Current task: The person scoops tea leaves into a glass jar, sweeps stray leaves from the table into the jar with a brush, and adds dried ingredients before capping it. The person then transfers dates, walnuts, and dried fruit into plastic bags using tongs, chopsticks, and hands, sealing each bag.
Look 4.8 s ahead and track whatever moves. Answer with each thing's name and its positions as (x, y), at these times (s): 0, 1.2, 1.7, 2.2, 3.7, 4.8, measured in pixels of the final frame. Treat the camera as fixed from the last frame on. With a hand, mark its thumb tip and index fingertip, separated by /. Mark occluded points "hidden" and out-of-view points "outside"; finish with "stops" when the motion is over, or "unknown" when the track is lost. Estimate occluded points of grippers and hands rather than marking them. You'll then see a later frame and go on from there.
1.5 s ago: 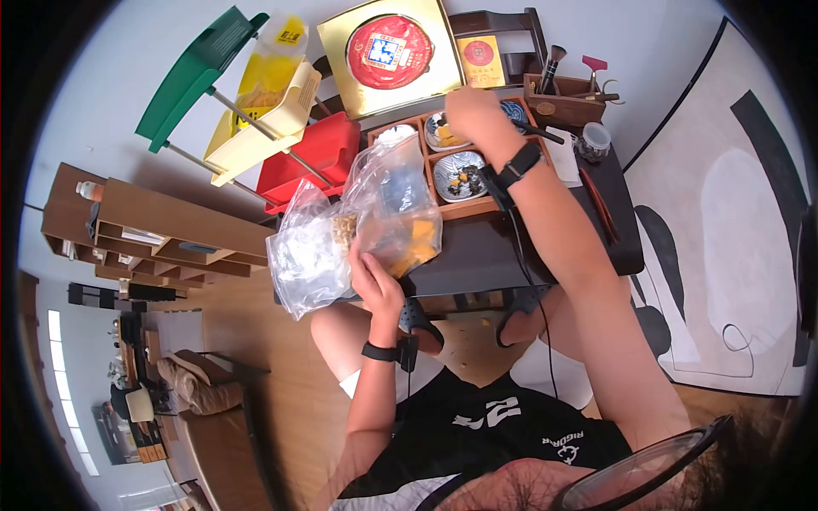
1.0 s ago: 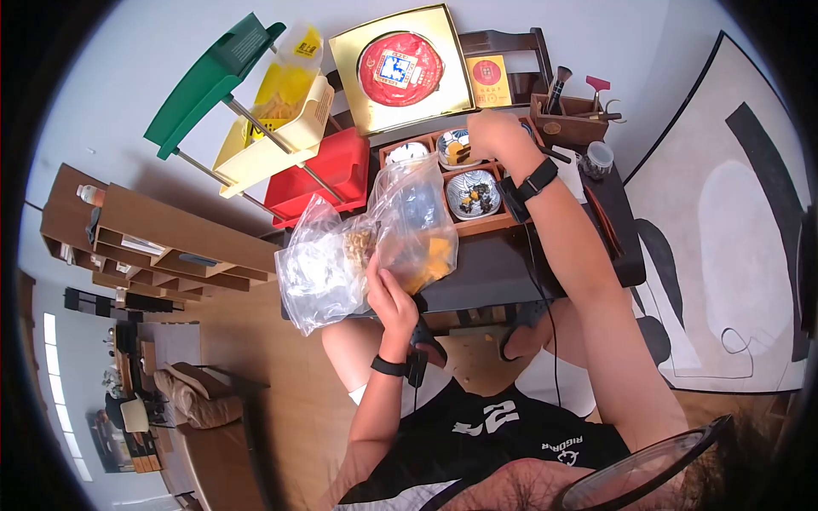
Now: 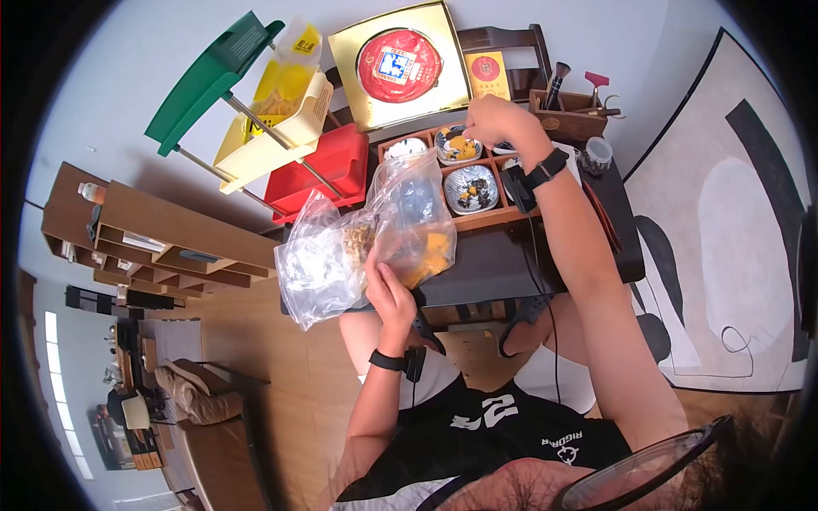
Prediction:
dark wooden tongs: (461, 134) (463, 146) (458, 138) (454, 131) (451, 120) hidden
right hand: (470, 136)/(478, 135) (474, 134)/(471, 130) (476, 145)/(471, 135) (474, 151)/(472, 134) (466, 130)/(465, 115) (479, 131)/(477, 128)

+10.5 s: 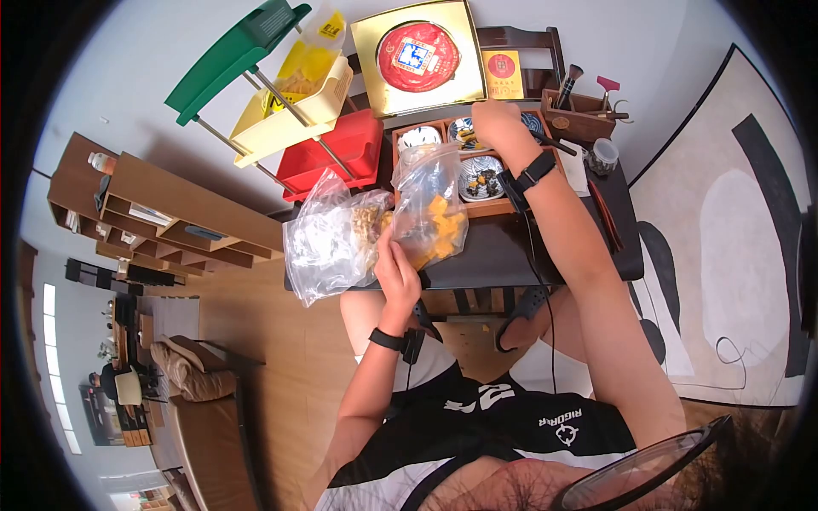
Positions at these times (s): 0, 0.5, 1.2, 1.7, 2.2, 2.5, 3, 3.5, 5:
dark wooden tongs: (470, 135) (472, 139) (470, 138) (456, 121) (463, 80) (494, 38) (728, 154) (775, 179) (502, 87)
clear zip bag of orange dried fruit: (429, 210) (430, 209) (430, 210) (429, 210) (430, 210) (430, 209) (426, 211) (426, 211) (407, 212)
orange dried fruit piece: hidden hidden (464, 138) (433, 120) hidden hidden hidden hidden hidden
left hand: (393, 243)/(391, 224) (393, 244)/(391, 224) (393, 243)/(390, 222) (393, 243)/(392, 223) (395, 243)/(389, 223) (398, 244)/(384, 222) (418, 293)/(399, 270) (428, 281)/(416, 261) (376, 236)/(377, 222)
right hand: (483, 126)/(481, 124) (485, 126)/(484, 123) (485, 129)/(484, 124) (479, 123)/(475, 125) (469, 94)/(470, 84) (462, 78)/(472, 76) (685, 83)/(677, 148) (763, 165)/(740, 220) (471, 72)/(494, 116)

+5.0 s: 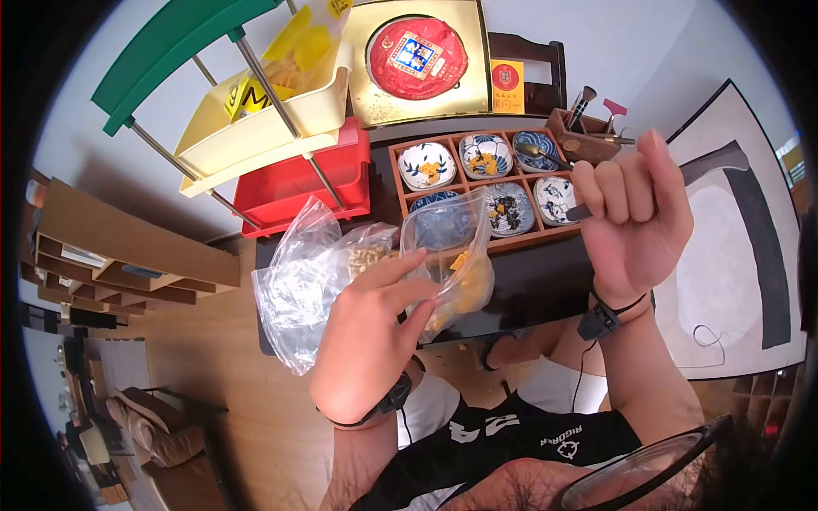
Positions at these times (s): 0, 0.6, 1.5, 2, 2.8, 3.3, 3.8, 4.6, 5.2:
dark wooden tongs: (684, 174) (659, 172) (634, 179) (628, 185) (641, 199) (655, 207) (671, 209) (544, 202) (530, 216)
clear zip bag of orange dried fruit: (449, 262) (451, 265) (450, 256) (460, 257) (485, 254) (500, 265) (452, 260) (465, 269) (469, 264)
left hand: (428, 303)/(430, 285) (435, 304)/(438, 287) (435, 242)/(430, 227) (443, 228)/(439, 216) (476, 225)/(472, 213) (489, 281)/(493, 264) (432, 275)/(436, 254) (459, 287)/(458, 268) (478, 277)/(468, 259)
right hand: (648, 136)/(655, 194) (619, 130)/(625, 195) (584, 143)/(600, 200) (570, 153)/(588, 205) (597, 159)/(605, 215) (609, 166)/(617, 215) (642, 173)/(639, 226) (545, 214)/(552, 202) (532, 225)/(533, 212)

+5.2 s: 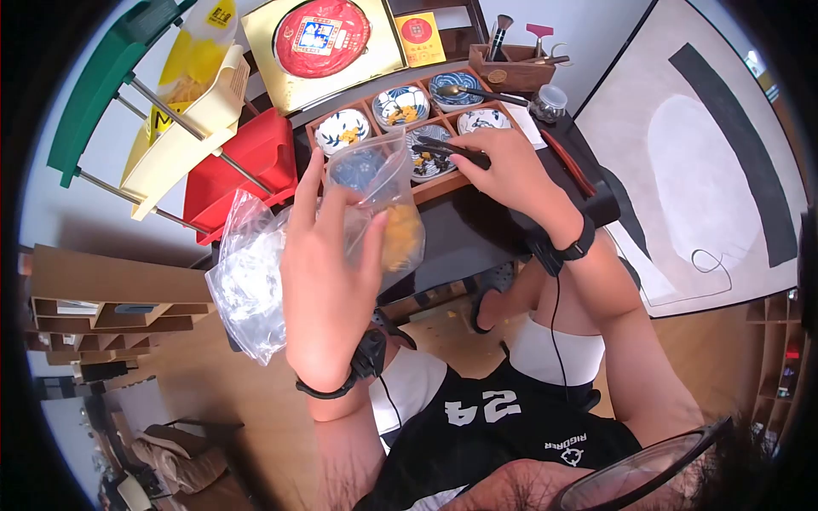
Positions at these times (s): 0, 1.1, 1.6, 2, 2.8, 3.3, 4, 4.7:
dark wooden tongs: (452, 151) (448, 155) (460, 133) (460, 127) (493, 131) (509, 126) (468, 152) (505, 141)
clear zip bag of orange dried fruit: (377, 211) (392, 211) (385, 218) (397, 216) (420, 219) (401, 218) (395, 203) (404, 213)
left hand: (371, 217)/(355, 200) (399, 243)/(377, 230) (386, 241)/(357, 226) (400, 247)/(375, 231) (415, 255)/(384, 239) (371, 241)/(332, 218) (376, 229)/(322, 214) (475, 302)/(447, 326)
right hand: (456, 159)/(456, 147) (456, 160)/(459, 148) (465, 140)/(470, 134) (468, 140)/(471, 136) (466, 150)/(456, 163) (469, 157)/(465, 158) (446, 176)/(435, 159) (470, 159)/(457, 154)

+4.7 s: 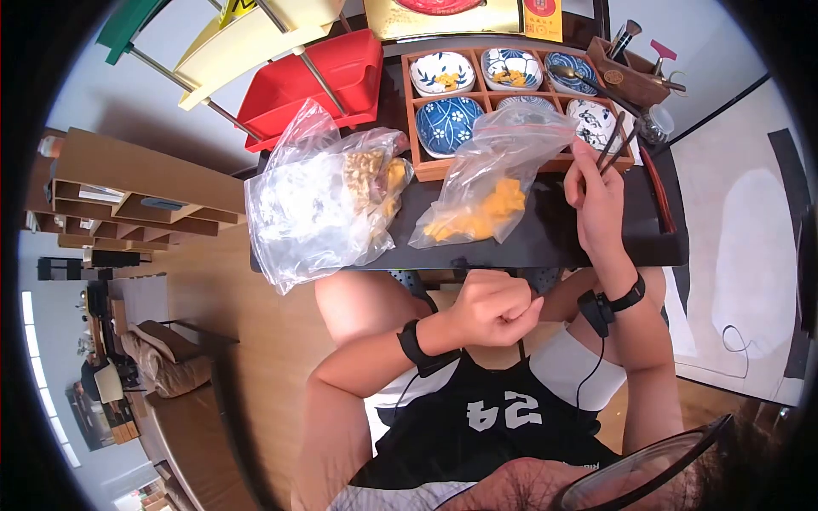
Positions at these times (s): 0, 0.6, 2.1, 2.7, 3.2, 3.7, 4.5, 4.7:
dark wooden tongs: (615, 144) (604, 135) (587, 152) (581, 160) (524, 226) (524, 213) (517, 221) (518, 219)
clear zip bag of orange dried fruit: (488, 179) (493, 175) (507, 237) (517, 239) (519, 269) (509, 257) stops
left hand: (537, 299)/(501, 314) (461, 194)/(415, 153) (450, 216)/(448, 206) (444, 236)/(421, 191) (514, 248)/(506, 219) (507, 242)/(503, 238) stops
right hand: (576, 148)/(561, 138) (573, 164)/(571, 151) (562, 177)/(556, 181) (559, 176)/(554, 180) (525, 240)/(526, 229) (518, 229)/(522, 219) stops

